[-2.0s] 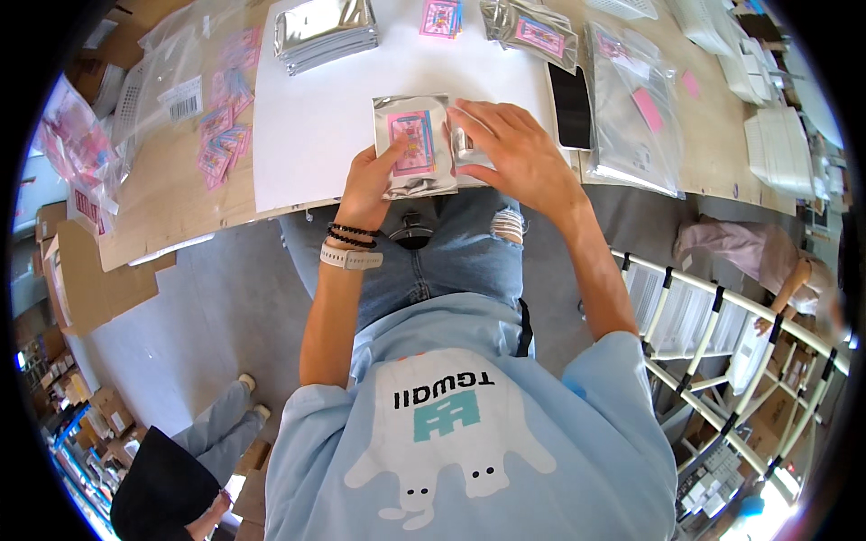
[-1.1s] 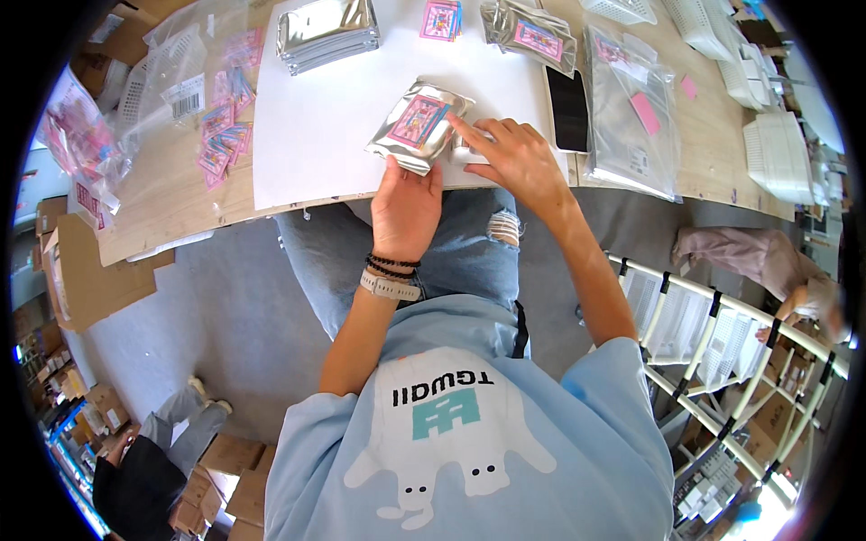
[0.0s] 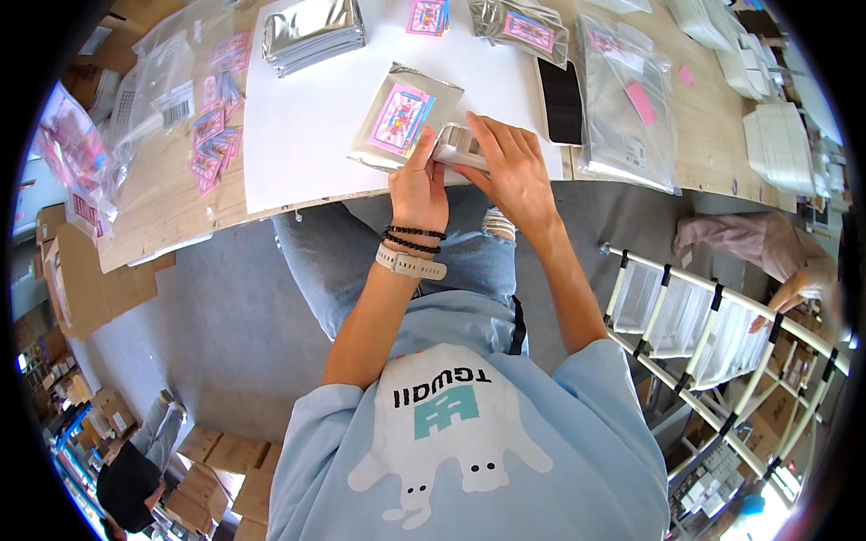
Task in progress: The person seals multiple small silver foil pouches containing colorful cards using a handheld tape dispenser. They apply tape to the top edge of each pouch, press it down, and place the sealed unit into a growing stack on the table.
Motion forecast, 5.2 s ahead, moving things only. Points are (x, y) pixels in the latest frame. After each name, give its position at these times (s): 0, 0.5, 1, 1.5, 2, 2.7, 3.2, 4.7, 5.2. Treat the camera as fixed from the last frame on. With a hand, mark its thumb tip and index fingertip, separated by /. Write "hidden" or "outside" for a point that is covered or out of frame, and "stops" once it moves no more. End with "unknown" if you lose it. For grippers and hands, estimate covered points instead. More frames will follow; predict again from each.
silver foil pouch with pink card: (405, 119) (401, 118) (381, 118) (360, 120) (350, 118) (296, 122) (276, 151) (535, 35) (535, 35)
white tape dispenser: (465, 146) (461, 148) (441, 151) (418, 147) (400, 149) (423, 122) (433, 130) stops
silver foil pouch: (311, 22) (311, 22) (311, 22) (311, 22) (311, 22) (311, 22) (311, 22) (311, 22) (274, 31)
left hand: (425, 131)/(421, 125) (423, 131)/(419, 129) (404, 132)/(396, 128) (379, 134)/(370, 125) (365, 137)/(353, 128) (292, 151)/(283, 138) (247, 205)/(240, 183) (398, 232)/(418, 226) (367, 242)/(386, 235)
right hand: (465, 166)/(470, 115) (464, 173)/(455, 138) (442, 175)/(432, 142) (428, 169)/(405, 144) (399, 174)/(383, 145) (421, 141)/(416, 105) (289, 187)/(287, 181) (465, 10)/outside (336, 43)/(321, 33)

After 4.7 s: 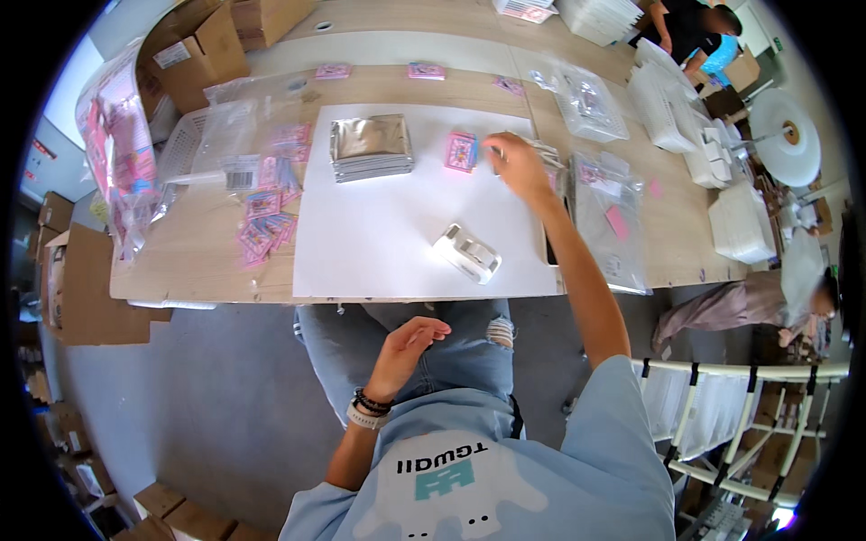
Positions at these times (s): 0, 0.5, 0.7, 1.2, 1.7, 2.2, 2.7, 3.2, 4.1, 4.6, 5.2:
white tape dispenser: (468, 253) (468, 253) (468, 253) (468, 253) (468, 253) (468, 253) (468, 253) (468, 253) (468, 253) (458, 286) (424, 319)
silver foil pouch: (369, 138) (363, 143) (357, 218) (379, 276) stops
pink and blue card: (460, 150) (460, 150) (460, 150) (460, 150) (462, 148) (374, 270) (377, 277) stops
left hand: (431, 331)/(446, 328) (403, 337)/(419, 334) (396, 335)/(411, 331) (390, 331)/(403, 325) (380, 312)/(388, 299) (376, 320)/(382, 290) (372, 330)/(374, 298) (367, 324)/(370, 293) (362, 318)/(362, 284) (422, 284)/(433, 263) (391, 323)/(390, 315)
right hand: (490, 151)/(487, 139) (393, 165)/(383, 153) (392, 225)/(380, 213) (463, 163)/(465, 153) (472, 157)/(469, 150) (403, 279)/(389, 267) (410, 290)/(393, 284) (405, 292)/(391, 281) (433, 280)/(436, 257) (463, 301)/(463, 262) (434, 332)/(418, 296)

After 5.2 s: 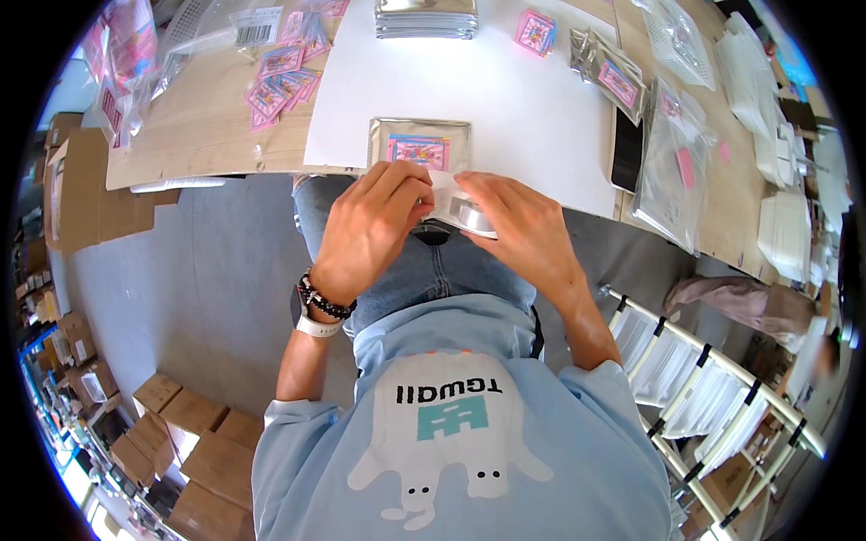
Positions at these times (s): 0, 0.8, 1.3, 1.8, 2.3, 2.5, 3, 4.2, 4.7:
white tape dispenser: (464, 210) (521, 166) stops
silver foil pouch: (419, 147) (419, 147) (420, 153) (429, 168) (414, 163) (417, 162) (419, 161) (422, 157) (422, 154)
pink and blue card: (418, 151) (418, 151) (419, 152) (426, 168) (410, 164) (414, 163) (416, 162) (424, 157) (424, 154)
left hand: (422, 207)/(424, 197) (363, 142)/(361, 129) (363, 147)/(366, 133) (364, 158)/(364, 146) (359, 161)/(354, 146) (359, 157)/(351, 143) (355, 153)/(349, 141) (404, 166)/(407, 167) (403, 157)/(406, 152)
right hand: (472, 228)/(463, 179) (530, 176)/(539, 142) (424, 170)/(401, 186) (437, 178)/(420, 194) (427, 179)/(413, 188) (431, 178)/(416, 186) (433, 177)/(416, 184) (428, 176)/(409, 183) (486, 185)/(506, 182)

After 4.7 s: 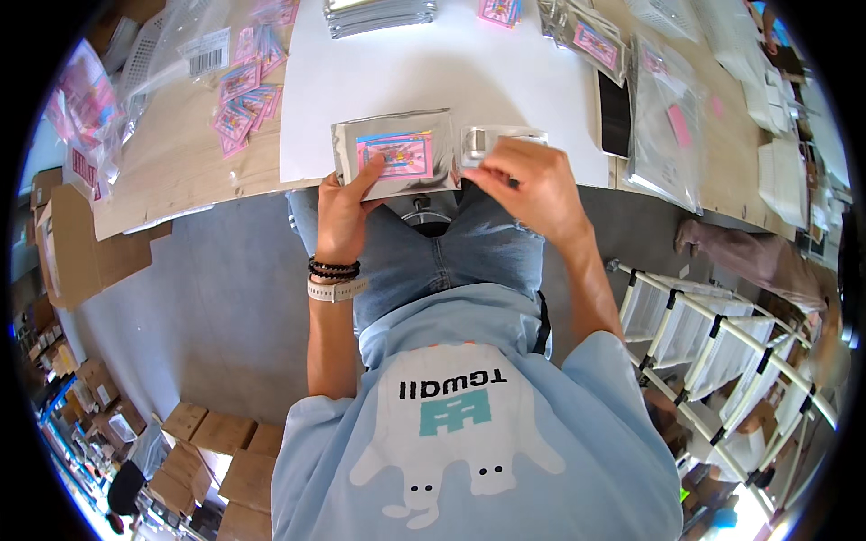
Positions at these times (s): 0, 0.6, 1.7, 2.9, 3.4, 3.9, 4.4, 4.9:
white tape dispenser: (501, 142) (484, 151) (491, 148) (490, 148) (481, 149) (487, 130) (504, 122) (504, 122)
silver foil pouch: (395, 154) (406, 151) (408, 138) (396, 135) (379, 139) (315, 155) (300, 159) (372, 150)
pink and blue card: (395, 156) (407, 149) (405, 139) (392, 135) (375, 141) (308, 157) (296, 166) (361, 150)
left hand: (377, 159)/(381, 152) (372, 173)/(400, 145) (436, 134)/(431, 123) (432, 136)/(427, 126) (420, 142)/(415, 133) (350, 151)/(342, 138) (337, 161)/(343, 143) (370, 162)/(392, 145)
right hand: (468, 176)/(488, 170) (479, 163)/(467, 124) (493, 167)/(479, 127) (489, 173)/(474, 141) (472, 172)/(463, 147) (485, 155)/(482, 125) (435, 172)/(436, 142) (452, 173)/(443, 176)

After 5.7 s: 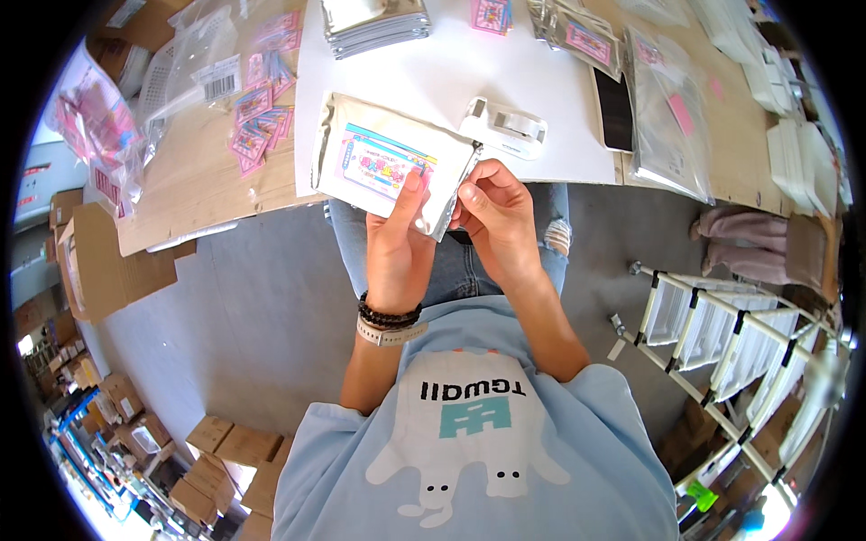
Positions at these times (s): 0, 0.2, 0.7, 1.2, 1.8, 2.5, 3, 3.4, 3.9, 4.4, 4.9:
white tape dispenser: (505, 127) (505, 127) (505, 127) (499, 127) (500, 185) (501, 164) (518, 139) stops
silver foil pouch: (392, 164) (363, 170) (375, 157) (422, 148) (425, 147) (425, 147) (425, 147) (428, 153) (420, 150) (423, 145) (425, 142)
pink and blue card: (386, 165) (363, 176) (372, 155) (422, 145) (424, 147) (424, 147) (424, 147) (427, 151) (419, 147) (423, 143) (424, 141)
left hand: (412, 181)/(416, 163) (393, 185)/(397, 173) (384, 162)/(365, 152) (407, 156)/(392, 127) (452, 188)/(461, 170) (407, 171)/(406, 158) (379, 143)/(376, 128) (381, 144)/(378, 131) (384, 142)/(376, 128) (376, 138)/(363, 126) (399, 144)/(398, 152)
right hand: (464, 184)/(459, 180) (441, 187)/(433, 182) (492, 162)/(497, 143) (510, 149)/(517, 106) (523, 209)/(509, 162) (533, 183)/(516, 141) (539, 168)/(555, 142) (442, 186)/(431, 183) (443, 182)/(438, 169) stops

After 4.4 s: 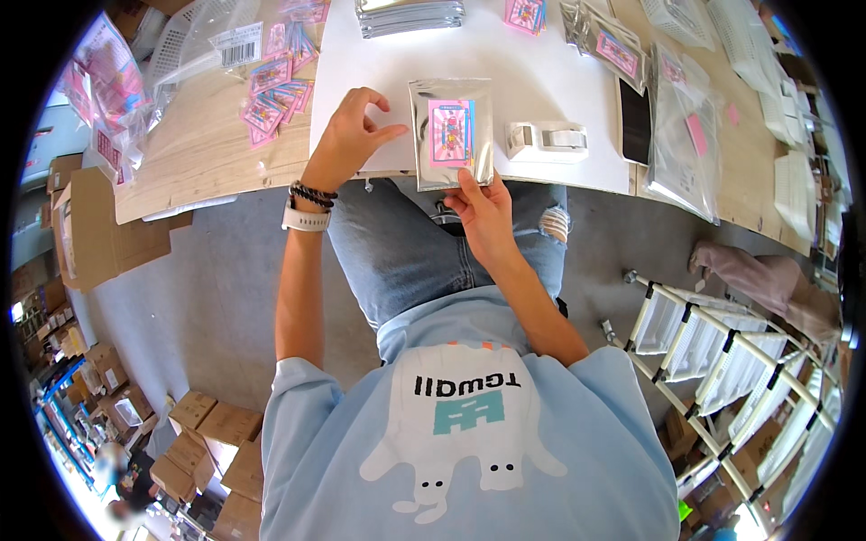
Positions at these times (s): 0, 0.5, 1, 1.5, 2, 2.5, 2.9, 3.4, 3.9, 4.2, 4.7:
white tape dispenser: (547, 141) (547, 141) (547, 141) (547, 141) (547, 141) (529, 143) (532, 141) (532, 140) (531, 162) (530, 173) (534, 184)
silver foil pouch: (452, 134) (455, 132) (456, 130) (471, 130) (472, 132) (468, 132) (470, 134) (472, 136) (461, 162) (461, 181) (444, 190)
pink and blue card: (451, 133) (453, 130) (455, 130) (470, 127) (468, 129) (465, 131) (467, 133) (468, 134) (453, 164) (452, 182) (434, 191)
left hand: (398, 122)/(385, 108) (421, 131)/(418, 138) (440, 128)/(448, 137) (451, 128)/(460, 132) (453, 129)/(462, 135) (453, 131)/(463, 137) (455, 131)/(465, 138) (461, 129)/(463, 132) (445, 150)/(456, 139) (441, 162)/(453, 149) (417, 169)/(439, 159)
right hand: (464, 172)/(460, 155) (464, 172)/(460, 154) (458, 180)/(446, 177) (537, 164)/(541, 112) (542, 161)/(560, 106) (519, 164)/(515, 108) (522, 161)/(520, 114) (522, 164)/(518, 110) (507, 188)/(505, 111) (505, 201)/(500, 114) (507, 216)/(511, 115)

